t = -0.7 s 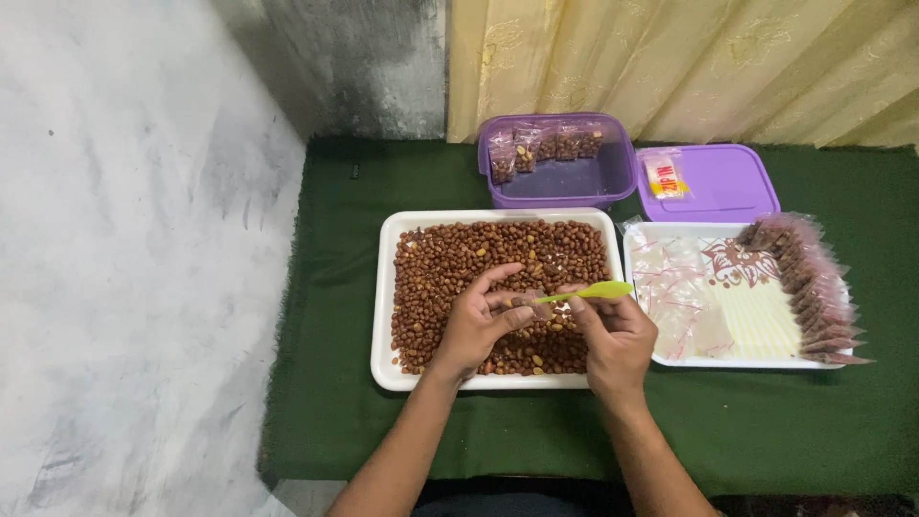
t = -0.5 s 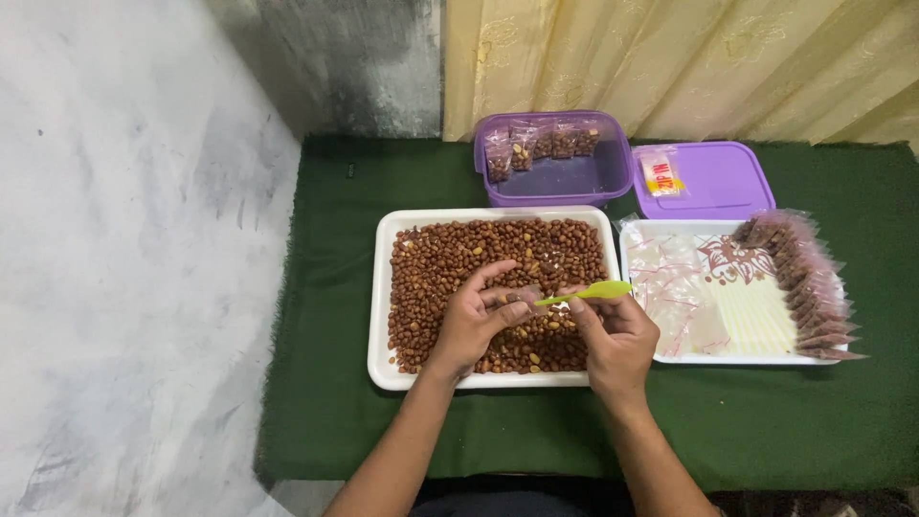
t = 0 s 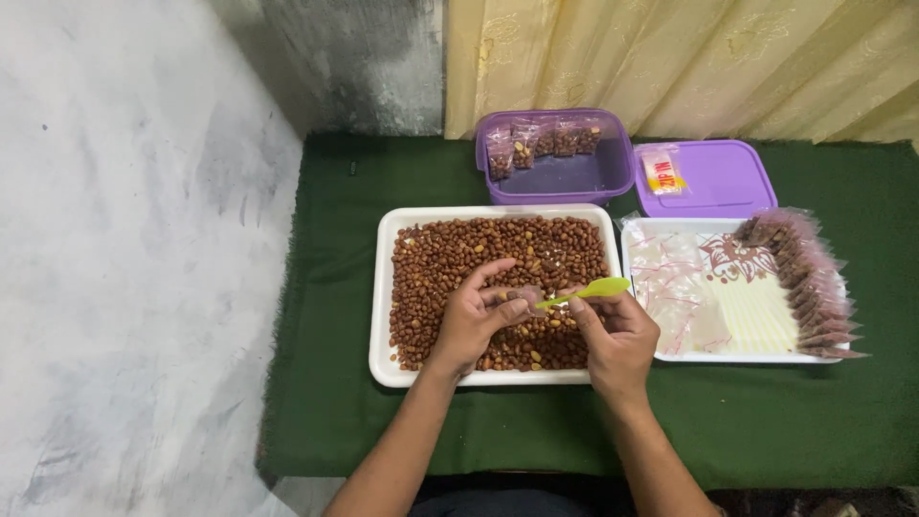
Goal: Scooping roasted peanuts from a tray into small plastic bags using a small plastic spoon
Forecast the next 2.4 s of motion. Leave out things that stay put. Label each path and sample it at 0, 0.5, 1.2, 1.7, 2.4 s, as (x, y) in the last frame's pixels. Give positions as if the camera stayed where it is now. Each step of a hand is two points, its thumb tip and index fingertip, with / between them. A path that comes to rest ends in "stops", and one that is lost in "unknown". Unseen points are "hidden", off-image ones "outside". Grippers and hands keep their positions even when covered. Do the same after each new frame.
right hand: (574, 304)/(577, 296) (573, 305)/(576, 300) (572, 302)/(577, 294) (563, 300)/(568, 292) (598, 316)/(597, 310)

